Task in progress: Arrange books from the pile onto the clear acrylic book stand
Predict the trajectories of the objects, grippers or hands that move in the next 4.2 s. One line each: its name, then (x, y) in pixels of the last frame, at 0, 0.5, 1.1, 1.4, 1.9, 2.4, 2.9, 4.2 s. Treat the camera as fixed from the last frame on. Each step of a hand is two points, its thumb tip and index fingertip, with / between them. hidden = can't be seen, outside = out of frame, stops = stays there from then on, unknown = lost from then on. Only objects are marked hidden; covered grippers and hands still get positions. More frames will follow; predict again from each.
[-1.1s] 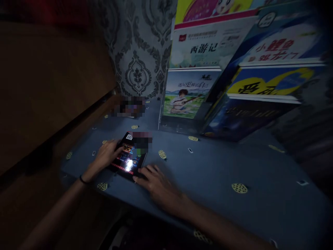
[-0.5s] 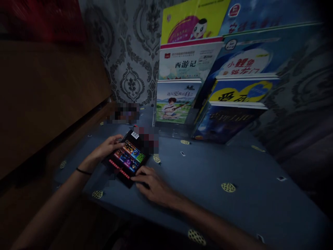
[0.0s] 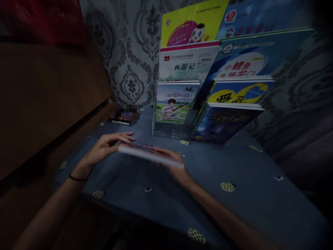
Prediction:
red and black folk culture book: (150, 153) (148, 173) (148, 171) (148, 171) (148, 171) (148, 171) (148, 171) (152, 165)
left hand: (127, 147)/(129, 146) (130, 166)/(138, 168) (135, 165)/(140, 161) (141, 156)/(144, 147) (163, 201)/(172, 187) (152, 206)/(163, 209) (136, 159)/(137, 150) (143, 148)/(146, 144)
right hand: (156, 156)/(151, 157) (156, 165)/(146, 161) (162, 158)/(157, 150) (162, 158)/(158, 151) (163, 158)/(158, 150) (161, 163)/(155, 154) (143, 198)/(131, 189) (163, 157)/(161, 150)

